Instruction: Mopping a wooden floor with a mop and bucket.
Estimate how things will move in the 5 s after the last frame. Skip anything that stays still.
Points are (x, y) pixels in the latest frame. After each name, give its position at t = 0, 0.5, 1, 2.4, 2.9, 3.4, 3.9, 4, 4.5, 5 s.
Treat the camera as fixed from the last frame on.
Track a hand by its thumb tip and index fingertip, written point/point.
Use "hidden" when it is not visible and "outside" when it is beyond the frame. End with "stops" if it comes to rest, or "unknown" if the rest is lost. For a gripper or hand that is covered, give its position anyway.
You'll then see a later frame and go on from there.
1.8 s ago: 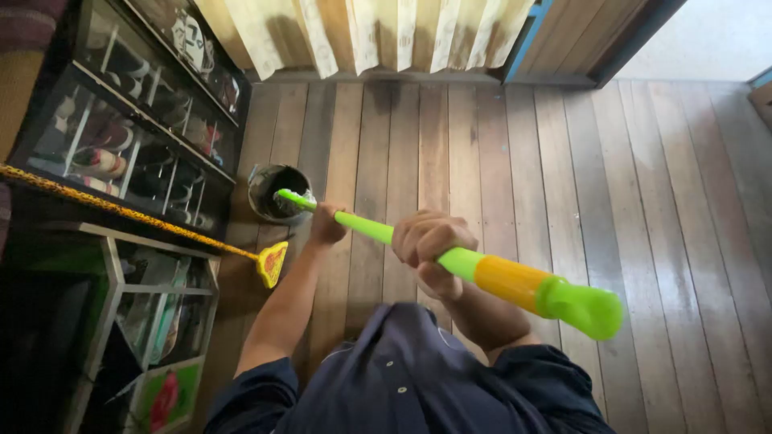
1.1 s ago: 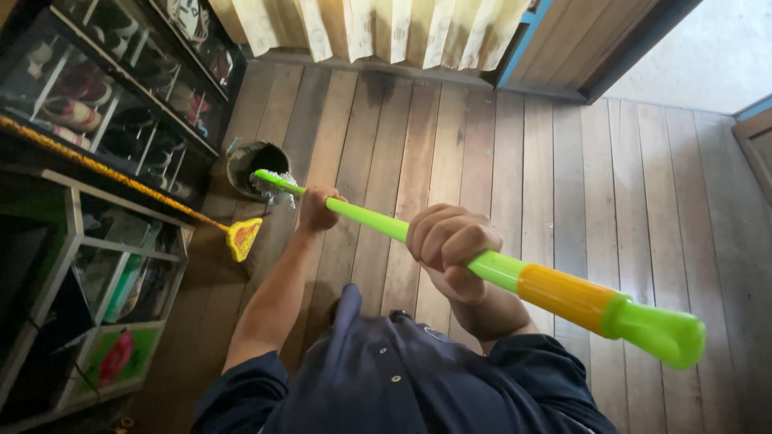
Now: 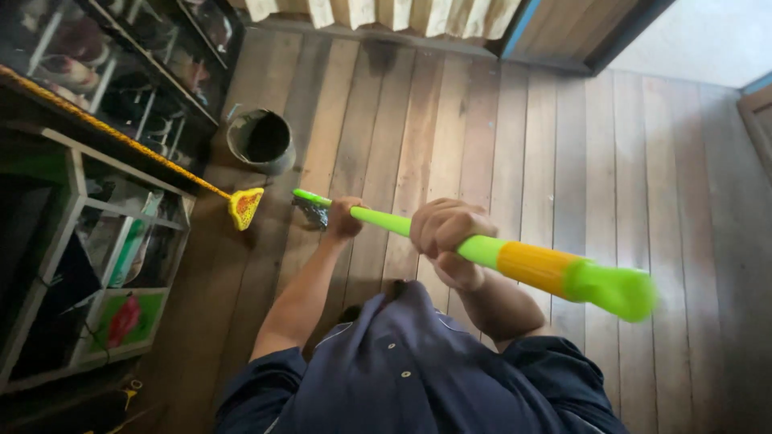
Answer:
green-handled string mop: (376, 218) (334, 248) (331, 271) (260, 365) (245, 371) (243, 359) (172, 349) (151, 347) (160, 354) (178, 363)
left hand: (367, 205)/(363, 212) (346, 232)/(342, 239) (349, 267)/(350, 261) (290, 349)/(287, 351) (286, 346)/(282, 349) (280, 341)/(280, 341) (215, 338)/(216, 337) (193, 340)/(193, 335) (207, 339)/(202, 339) (227, 345)/(222, 344)
right hand: (441, 256)/(446, 253) (335, 288)/(346, 284) (330, 290)/(336, 289) (222, 421)/(238, 407) outside/(208, 430) (180, 419)/(208, 406) (109, 395)/(133, 390) (94, 389)/(114, 384) (98, 395)/(113, 398) (108, 412)/(122, 418)

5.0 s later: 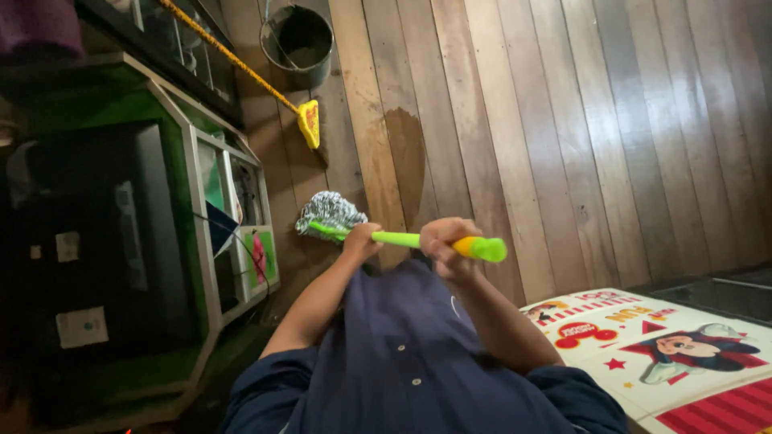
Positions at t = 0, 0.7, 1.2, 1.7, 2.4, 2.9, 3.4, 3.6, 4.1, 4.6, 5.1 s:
green-handled string mop: (388, 237) (375, 232) (386, 220) (390, 233) (386, 225) (383, 216) (378, 189) (379, 186) (388, 217) (417, 189) (464, 155)
left hand: (383, 236)/(378, 237) (378, 218)/(371, 225) (390, 209)/(382, 214) (397, 225)/(387, 224) (400, 215)/(388, 223) (398, 206)/(386, 214) (391, 175)/(380, 180) (392, 172)/(380, 175) (400, 203)/(390, 213) (427, 193)/(416, 193) (446, 165)/(446, 168)
right hand: (433, 240)/(446, 241) (390, 266)/(403, 264) (403, 251)/(413, 251) (403, 297)/(424, 291) (389, 272)/(409, 267) (380, 261)/(401, 256) (371, 242)/(387, 241) (375, 237)/(390, 235) (385, 269)/(405, 264) (445, 221)/(460, 217) (545, 149)/(549, 146)

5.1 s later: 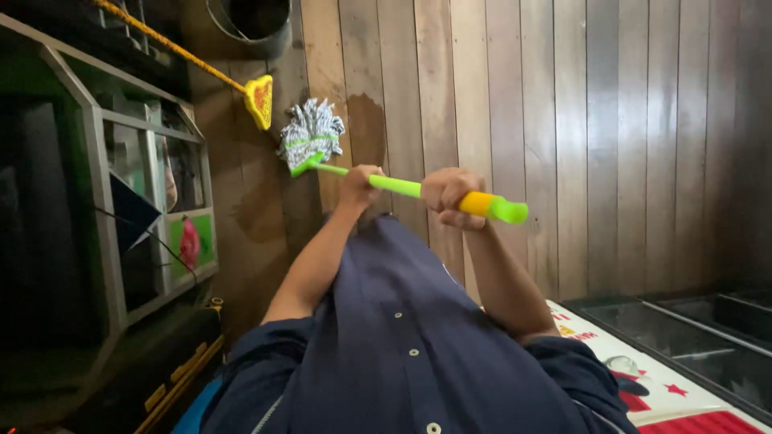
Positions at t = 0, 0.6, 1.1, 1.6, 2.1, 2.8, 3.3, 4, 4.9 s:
green-handled string mop: (386, 183) (335, 221) (349, 217) (324, 210) (362, 218) (373, 228) (458, 223) (457, 237) (428, 242)
left hand: (382, 178)/(382, 180) (331, 211)/(324, 223) (346, 217)/(343, 217) (322, 202)/(316, 204) (354, 200)/(346, 207) (359, 226)/(353, 221) (431, 211)/(422, 216) (424, 231)/(419, 230) (410, 240)/(404, 243)
right hand: (438, 218)/(449, 209) (378, 236)/(387, 225) (411, 215)/(420, 211) (374, 245)/(387, 236) (413, 262)/(424, 257) (444, 262)/(454, 253) (553, 275)/(569, 265) (561, 266)/(556, 256) (516, 274)/(516, 265)

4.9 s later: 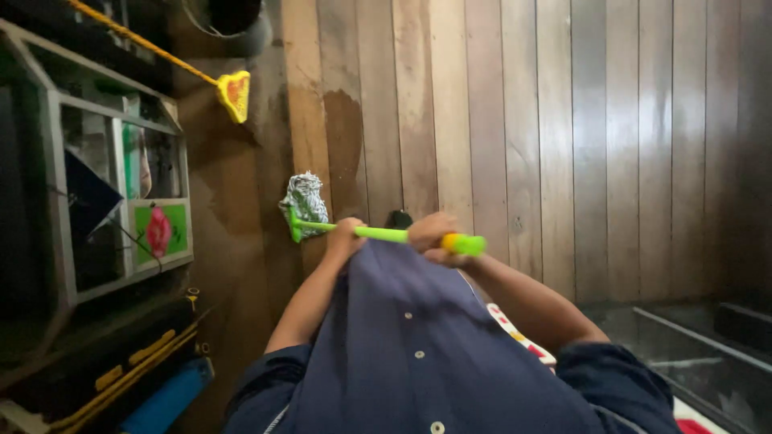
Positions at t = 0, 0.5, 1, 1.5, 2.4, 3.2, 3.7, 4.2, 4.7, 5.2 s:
green-handled string mop: (372, 233) (324, 246) (276, 248) (309, 250) (235, 263) (268, 254) (254, 257) (281, 253) (278, 250) (242, 269)
left hand: (370, 235)/(365, 238) (325, 238)/(321, 241) (284, 238)/(275, 243) (321, 239)/(317, 239) (257, 248)/(257, 247) (292, 239)/(286, 242) (268, 247)/(262, 247) (302, 242)/(297, 243) (304, 240)/(299, 238) (263, 261)/(261, 260)
right hand: (426, 258)/(434, 251) (354, 267)/(368, 263) (286, 284)/(307, 279) (334, 293)/(352, 287) (217, 305)/(228, 297) (259, 304)/(284, 296) (251, 292)/(263, 282) (270, 303)/(293, 292) (269, 297)/(291, 288) (232, 306)/(256, 296)

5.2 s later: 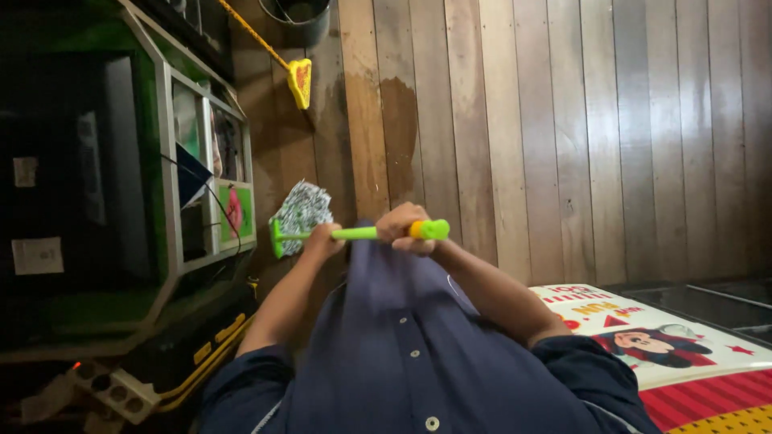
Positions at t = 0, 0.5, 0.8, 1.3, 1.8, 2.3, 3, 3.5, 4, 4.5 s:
green-handled string mop: (350, 234) (357, 243) (414, 228) (389, 223) (333, 207) (322, 192) (369, 223) (450, 256) (502, 244) (404, 265)
left hand: (344, 237)/(341, 236) (348, 248)/(342, 245) (397, 228)/(393, 229) (377, 221)/(372, 223) (336, 195)/(331, 200) (329, 181)/(320, 183) (366, 219)/(363, 217) (436, 238)/(427, 241) (479, 240)/(474, 240) (383, 261)/(376, 260)
right hand: (394, 246)/(408, 241) (409, 258)/(422, 256) (496, 245)/(506, 244) (448, 244)/(461, 244) (360, 249)/(377, 246) (335, 241)/(355, 239) (415, 259)/(431, 256) (515, 310)/(531, 300) (617, 285)/(629, 282) (466, 295)/(475, 291)

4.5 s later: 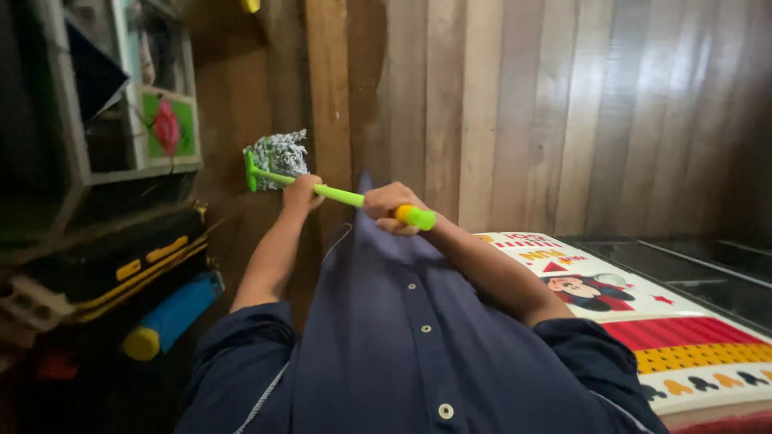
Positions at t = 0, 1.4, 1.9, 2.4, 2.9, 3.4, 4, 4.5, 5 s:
green-handled string mop: (334, 194) (509, 171) (467, 175) (375, 190) (337, 197) (443, 181) (527, 153) (519, 143) (592, 130)
left hand: (325, 193)/(318, 190) (476, 166)/(472, 165) (441, 175)/(442, 174) (366, 194)/(362, 192) (327, 189)/(317, 193) (419, 179)/(413, 178) (492, 150)/(478, 156) (487, 143)/(472, 148) (531, 140)/(527, 139)
right hand: (375, 222)/(388, 220) (622, 212)/(635, 208) (575, 204)/(585, 200) (446, 222)/(454, 220) (384, 223)/(399, 220) (528, 218)/(541, 215) (637, 189)/(654, 187) (619, 165)/(636, 160) (740, 130)/(743, 130)

